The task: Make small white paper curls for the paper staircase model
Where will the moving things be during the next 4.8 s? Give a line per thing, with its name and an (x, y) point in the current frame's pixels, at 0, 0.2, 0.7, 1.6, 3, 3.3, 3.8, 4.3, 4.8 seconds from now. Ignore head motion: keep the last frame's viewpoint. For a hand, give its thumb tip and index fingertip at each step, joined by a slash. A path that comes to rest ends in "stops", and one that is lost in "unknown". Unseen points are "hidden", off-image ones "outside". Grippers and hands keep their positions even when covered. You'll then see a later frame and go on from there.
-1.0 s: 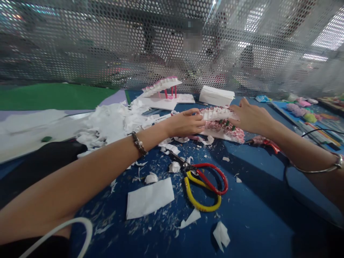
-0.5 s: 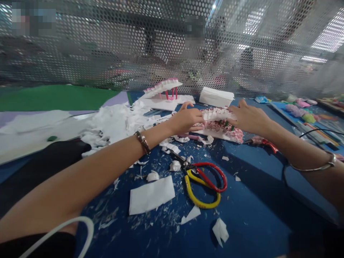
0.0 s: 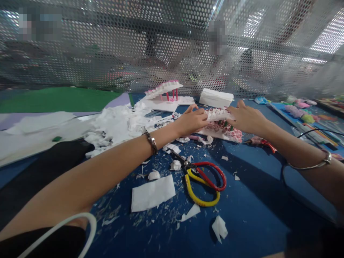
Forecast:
paper staircase model with green pillars: (218, 124) (217, 124) (218, 121) (219, 116) stops
white paper strip: (154, 193) (154, 193) (154, 193) (159, 191) (157, 211) (170, 215) (184, 208) (190, 210) (193, 195)
red and yellow scissors: (200, 178) (200, 178) (200, 178) (200, 178) (206, 159) stops
pink pen-shaped craft tool: (191, 138) (191, 138) (191, 138) (183, 136) (183, 144) stops
left hand: (203, 125)/(203, 126) (197, 108)/(205, 111) (178, 130)/(180, 120) (161, 195)/(164, 169) (164, 201)/(132, 211) (180, 204)/(172, 209) (176, 228)/(163, 219) (174, 202)/(158, 214) (184, 245)/(187, 205)

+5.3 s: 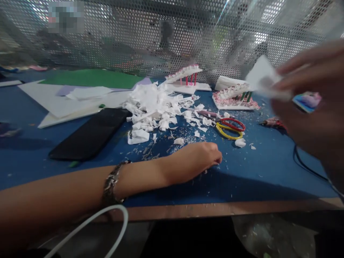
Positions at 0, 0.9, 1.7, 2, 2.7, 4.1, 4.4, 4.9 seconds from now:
white paper strip: (264, 79) (221, 142) (219, 145) (220, 141) hidden (201, 141) stops
left hand: (216, 160)/(217, 165) (210, 171)/(204, 175) (205, 180)/(206, 167) (207, 168)/(204, 167) (221, 137)/(214, 134) (214, 172)/(212, 170) (215, 175)/(211, 171) (217, 177)/(214, 172)
right hand: (259, 108)/(265, 96) (215, 171)/(215, 173) (214, 173)/(212, 174) (214, 165)/(213, 168) (231, 135)/(231, 140) (221, 171)/(222, 172) (222, 174)/(219, 174) (220, 171)/(218, 172)

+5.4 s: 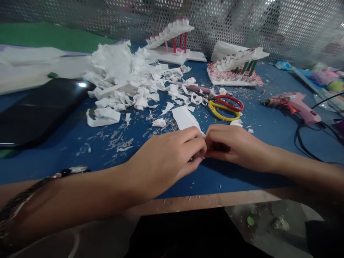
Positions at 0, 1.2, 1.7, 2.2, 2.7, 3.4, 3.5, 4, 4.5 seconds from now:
white paper strip: (187, 120) (208, 124) (214, 130) (215, 129) (215, 129) (218, 131) (219, 133) (226, 145) (225, 146)
left hand: (200, 156)/(200, 156) (213, 114)/(203, 120) (211, 114)/(213, 113) (209, 113)/(212, 116) (210, 120)/(212, 121) (215, 120)/(216, 119) (216, 123)/(217, 112) (225, 127)/(220, 126) (224, 129)/(237, 118)
right hand: (205, 155)/(207, 154) (213, 115)/(213, 103) (216, 118)/(208, 109) (219, 118)/(210, 113) (215, 118)/(216, 117) (219, 115)/(216, 113) (221, 116)/(218, 115) (224, 125)/(226, 123) (225, 125)/(233, 129)

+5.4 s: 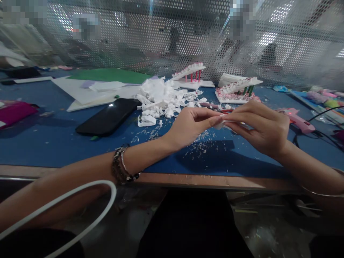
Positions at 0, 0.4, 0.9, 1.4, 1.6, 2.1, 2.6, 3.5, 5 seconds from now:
white paper strip: (221, 124) (230, 129) (234, 131) (233, 134) (230, 133) (231, 134) (227, 130) (230, 132) (231, 139)
left hand: (224, 119)/(227, 119) (225, 121)/(229, 120) (224, 120)/(230, 119) (231, 123)/(229, 115) (229, 123)/(226, 122) (229, 126)/(232, 124) (223, 118)/(226, 119) (223, 126)/(227, 123) (229, 125)/(222, 124)
right hand: (229, 126)/(222, 121) (227, 121)/(227, 121) (229, 120)/(232, 119) (229, 124)/(230, 122) (228, 124)/(231, 124) (228, 126)/(233, 125) (231, 128)/(222, 122) (227, 124)/(229, 125) (229, 129)/(234, 129)

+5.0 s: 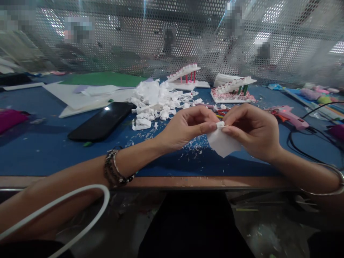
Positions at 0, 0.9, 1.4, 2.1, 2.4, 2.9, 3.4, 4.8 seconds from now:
white paper strip: (223, 140) (225, 142) (218, 132) (221, 132) (225, 131) (225, 134) (225, 134) (219, 126)
left hand: (220, 126)/(215, 125) (226, 129)/(220, 128) (223, 125)/(212, 126) (223, 136)/(222, 129) (221, 125)/(224, 124) (223, 126)/(225, 121) (222, 129)/(227, 128) (222, 131)/(223, 129)
right hand: (221, 130)/(226, 129) (220, 134)/(226, 125) (223, 128)/(218, 128) (220, 128)/(225, 129) (224, 123)/(225, 123) (224, 126)/(227, 125) (222, 127)/(231, 127) (220, 126)/(225, 126)

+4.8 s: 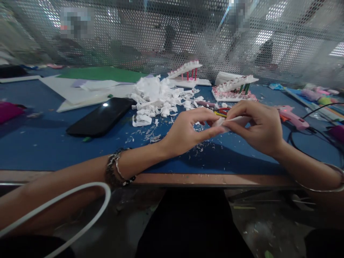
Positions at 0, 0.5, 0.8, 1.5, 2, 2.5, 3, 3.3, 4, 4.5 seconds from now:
white paper strip: (221, 123) (228, 123) (226, 127) (227, 125) (226, 130) (218, 129) (220, 126) (222, 124) stops
left hand: (225, 129)/(225, 126) (220, 120)/(227, 117) (223, 122)/(232, 112) (218, 122)/(226, 127) (225, 128)/(227, 128) (223, 123)/(219, 128) (222, 125)/(222, 126) (220, 124)/(224, 123) (222, 129)/(229, 123) (223, 121)/(225, 118)
right hand: (223, 123)/(227, 124) (228, 120)/(228, 119) (227, 124)/(230, 123) (227, 123)/(231, 124) (224, 128)/(229, 126) (228, 130)/(218, 126) (229, 128)/(224, 129) (226, 125)/(227, 124) (222, 130)/(230, 127) (227, 122)/(230, 123)

